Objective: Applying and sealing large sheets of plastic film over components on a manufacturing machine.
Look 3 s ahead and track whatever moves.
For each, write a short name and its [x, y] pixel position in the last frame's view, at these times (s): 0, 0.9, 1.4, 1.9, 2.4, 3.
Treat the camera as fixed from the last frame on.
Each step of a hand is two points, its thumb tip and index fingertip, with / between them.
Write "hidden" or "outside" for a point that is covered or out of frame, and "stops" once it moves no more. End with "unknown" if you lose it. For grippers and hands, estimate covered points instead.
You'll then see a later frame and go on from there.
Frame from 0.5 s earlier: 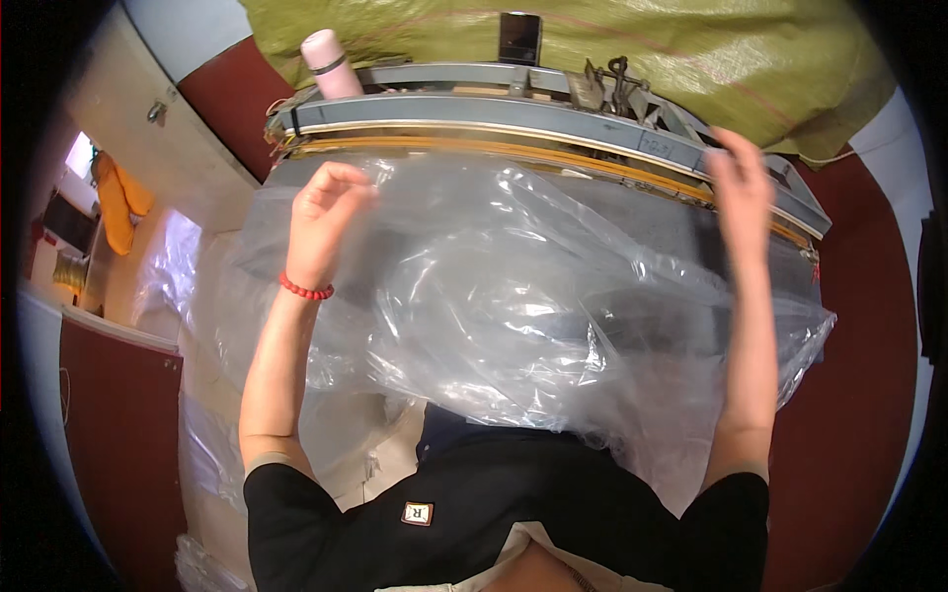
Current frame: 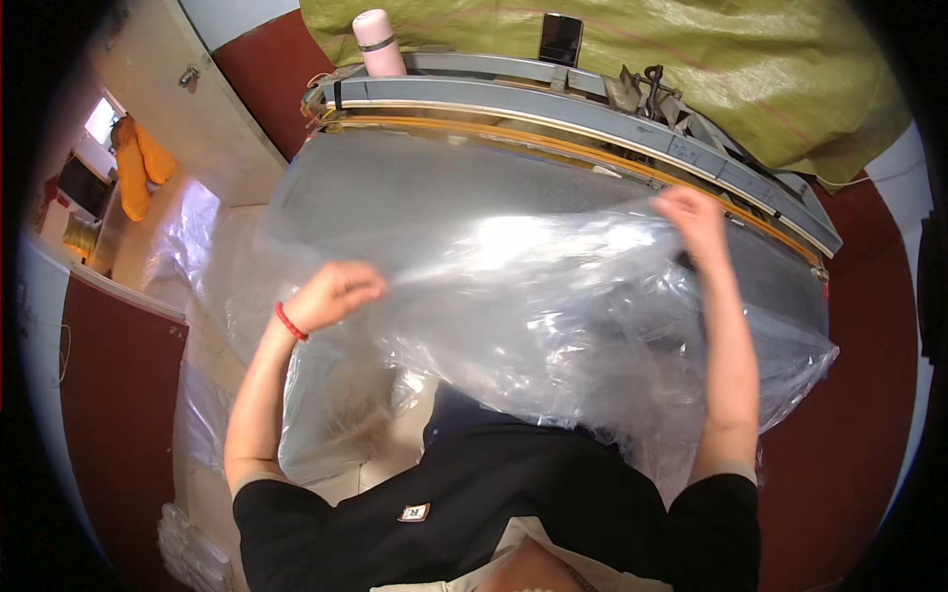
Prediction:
large clear plastic sheet: [548, 311] [508, 367] [491, 334] [609, 325] [617, 358] [686, 356]
left hand: [376, 293]/[379, 292] [326, 349]/[326, 336] [224, 210]/[225, 221] [317, 153]/[303, 145] [684, 279]/[687, 280] [685, 351]/[685, 362]
right hand: [658, 204]/[661, 206] [857, 405]/[855, 420] [842, 352]/[840, 353] [822, 344]/[824, 350] [824, 353]/[826, 357] [825, 342]/[825, 345]

